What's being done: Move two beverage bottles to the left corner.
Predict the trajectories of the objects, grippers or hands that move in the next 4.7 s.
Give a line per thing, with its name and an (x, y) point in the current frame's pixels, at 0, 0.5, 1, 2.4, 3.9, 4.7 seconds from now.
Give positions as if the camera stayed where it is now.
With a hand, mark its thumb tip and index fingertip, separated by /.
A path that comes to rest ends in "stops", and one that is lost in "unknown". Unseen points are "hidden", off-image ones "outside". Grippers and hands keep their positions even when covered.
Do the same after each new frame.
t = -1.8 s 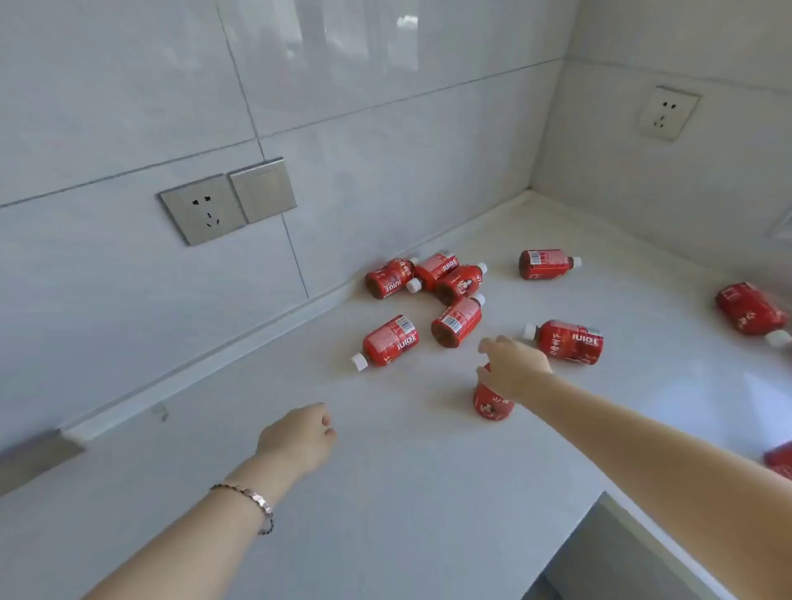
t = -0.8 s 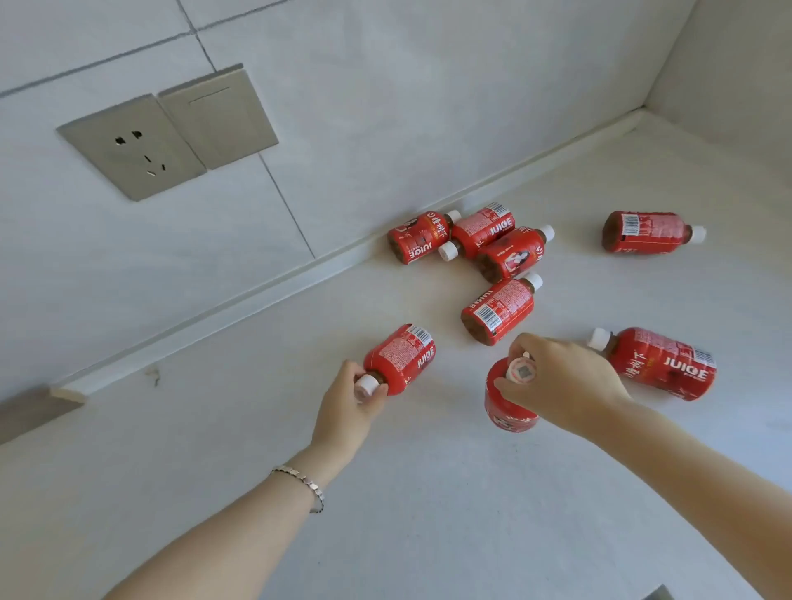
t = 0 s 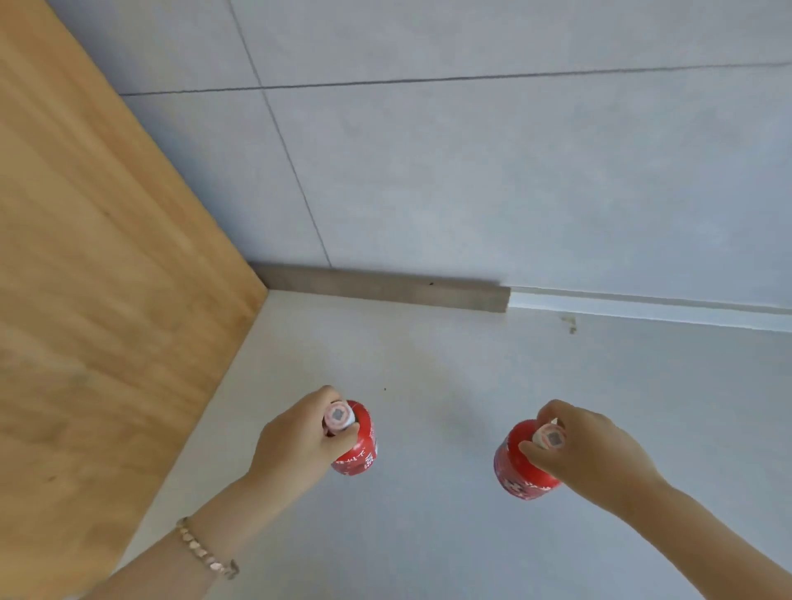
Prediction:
red juice bottle with white cap: (527, 460) (361, 353) (345, 319) stops
red juice bottle with white cap: (350, 437) (286, 331) (275, 327) stops
red juice bottle with white cap: outside outside outside outside (489, 455) (277, 406)
red juice bottle with white cap: hidden hidden hidden outside (741, 529) (360, 353)
left hand: (349, 420)/(338, 416) (276, 312)/(271, 307) (285, 358)/(284, 335) outside (519, 470)/(476, 417) (312, 417)/(275, 385)
right hand: (520, 436)/(531, 424) (341, 321)/(357, 317) (354, 327)/(367, 315) outside (668, 540)/(678, 473) (359, 375)/(390, 332)

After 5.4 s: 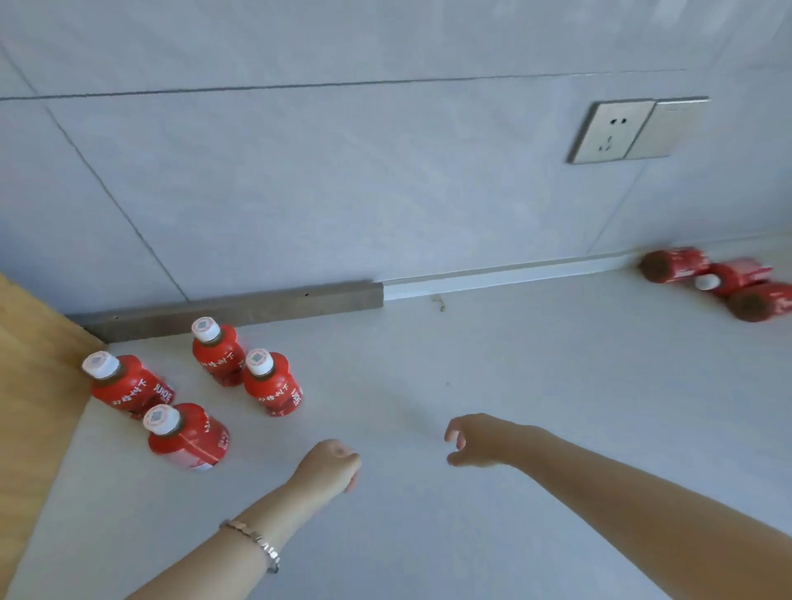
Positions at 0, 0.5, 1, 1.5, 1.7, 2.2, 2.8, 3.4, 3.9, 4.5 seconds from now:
red juice bottle with white cap: outside outside outside outside outside outside outside (555, 456) (246, 455) (246, 455)
red juice bottle with white cap: hidden outside outside outside outside outside outside (750, 442) (396, 415) (330, 353)
left hand: (354, 465)/(358, 473) outside/(791, 439) outside outside outside outside outside (601, 466)/(561, 428) (286, 450)/(237, 435) (282, 465)/(245, 475)
right hand: (449, 454)/(446, 436) outside outside outside outside outside outside (694, 417)/(675, 398) (390, 390)/(394, 377) (328, 342)/(338, 327)

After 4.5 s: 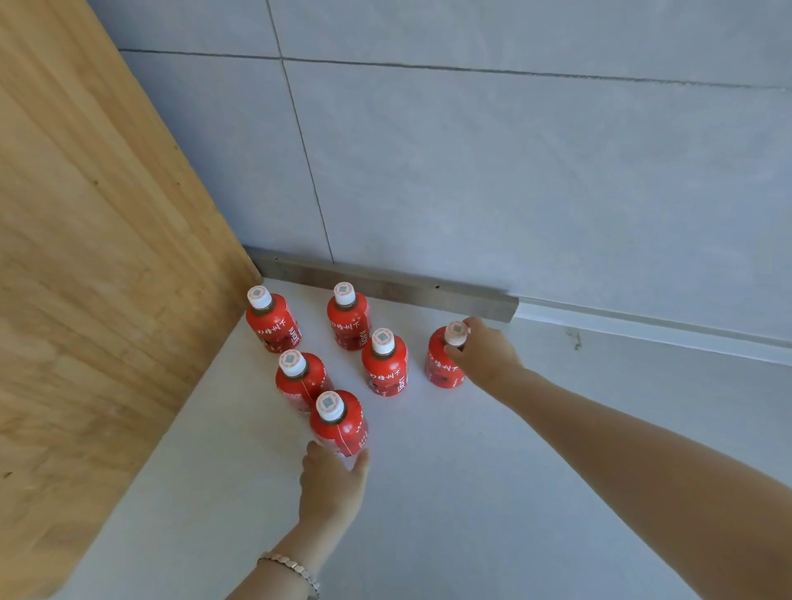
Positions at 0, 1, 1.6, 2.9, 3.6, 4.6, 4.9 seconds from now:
red juice bottle with white cap: outside outside outside outside (256, 499) (308, 511) hidden
red juice bottle with white cap: outside outside outside outside (466, 501) (392, 425) (392, 425)
left hand: (372, 446)/(336, 439) outside outside outside (261, 463)/(238, 464) (604, 499)/(604, 503) outside
right hand: (448, 344)/(460, 332) outside outside outside (460, 497)/(474, 469) (752, 547)/(729, 534) outside

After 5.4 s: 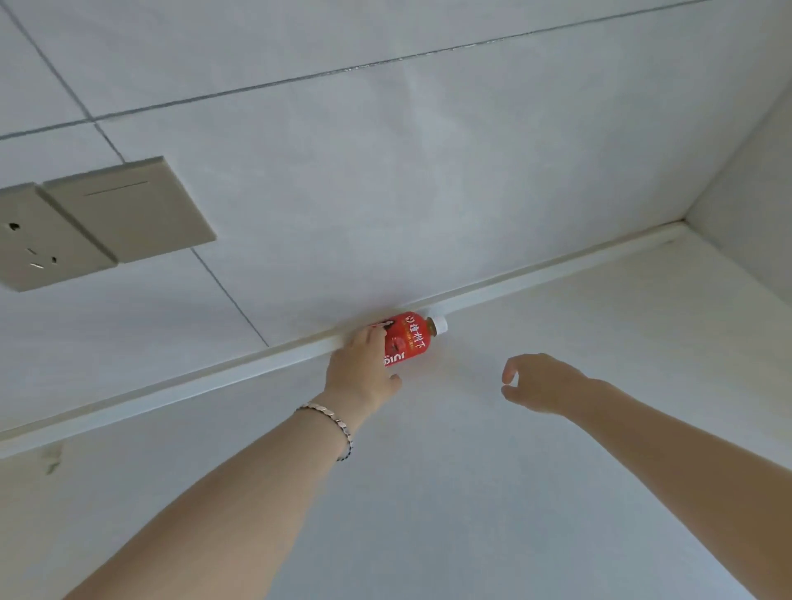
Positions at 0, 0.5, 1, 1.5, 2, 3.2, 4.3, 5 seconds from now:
red juice bottle with white cap: (402, 338) (409, 359) (451, 528) outside outside outside outside outside
left hand: (397, 372)/(383, 331) (419, 377)/(411, 328) (478, 571)/(507, 538) outside outside unknown
right hand: (503, 380)/(500, 376) (527, 375)/(522, 371) (619, 521)/(614, 504) outside outside outside outside outside

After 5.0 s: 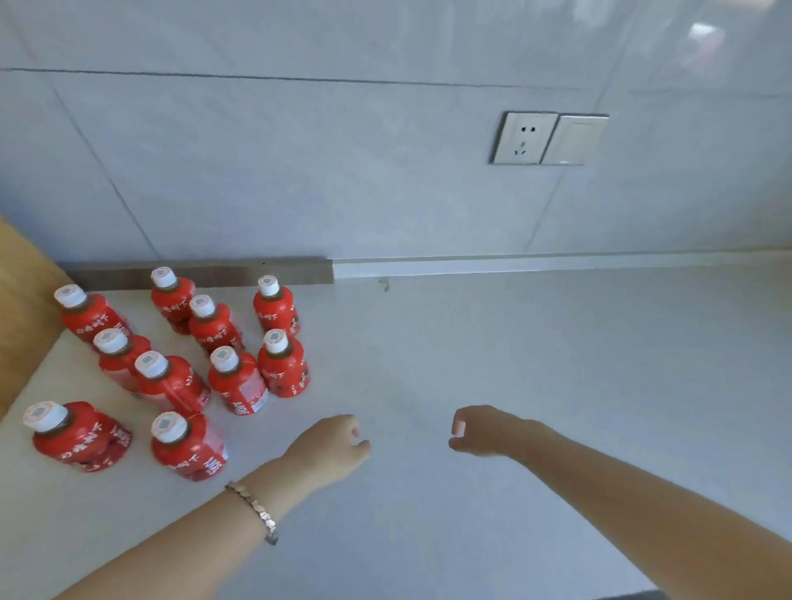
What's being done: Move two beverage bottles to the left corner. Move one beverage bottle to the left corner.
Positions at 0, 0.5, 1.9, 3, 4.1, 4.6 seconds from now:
red juice bottle with white cap: outside outside outside outside outside (386, 423)
left hand: (364, 441)/(358, 434) outside/(778, 475) outside outside (654, 486)/(666, 496) (224, 470)/(229, 478)
right hand: (453, 437)/(453, 429) outside outside outside outside (381, 392)/(393, 371)

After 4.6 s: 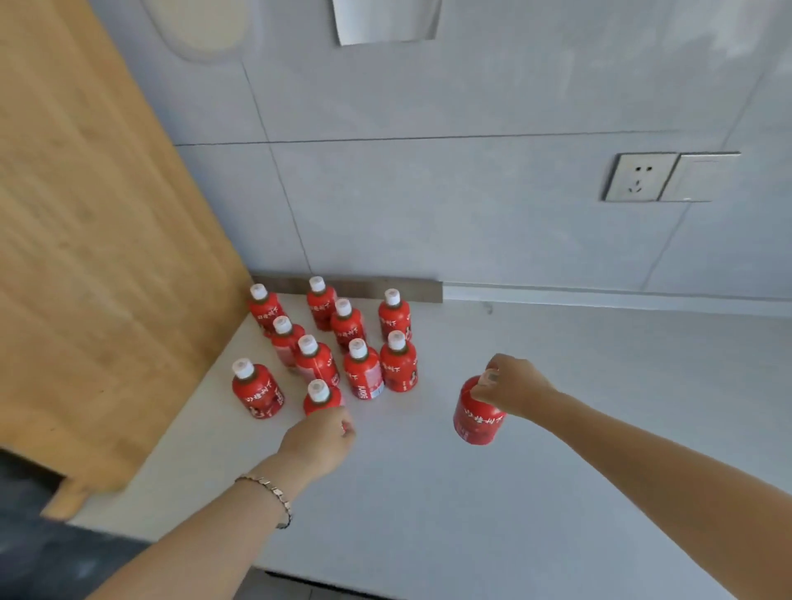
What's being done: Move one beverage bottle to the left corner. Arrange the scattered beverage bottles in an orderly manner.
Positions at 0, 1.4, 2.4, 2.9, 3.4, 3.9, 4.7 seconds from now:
red juice bottle with white cap: (323, 304) (284, 280) (273, 270) (277, 271) (280, 272) stops
red juice bottle with white cap: (266, 310) (257, 300) (269, 290) stops
red juice bottle with white cap: (348, 325) (348, 325) (348, 325) (342, 326) (312, 287) stops
red juice bottle with white cap: (395, 315) (395, 315) (395, 315) (395, 315) (395, 315) (386, 316) (334, 282)
red juice bottle with white cap: (479, 411) (403, 321) stops
left hand: (351, 425)/(353, 432) (268, 292)/(260, 294) (268, 289)/(260, 271) (289, 270)/(291, 258) (288, 269)/(289, 258) (307, 271)/(308, 264) (312, 270)/(312, 264)
right hand: (476, 387)/(487, 374) (302, 290)/(320, 281) (280, 291)/(299, 272) (329, 312)/(340, 304) (304, 274)/(315, 269) (376, 300)/(390, 292) (331, 279)/(345, 264)

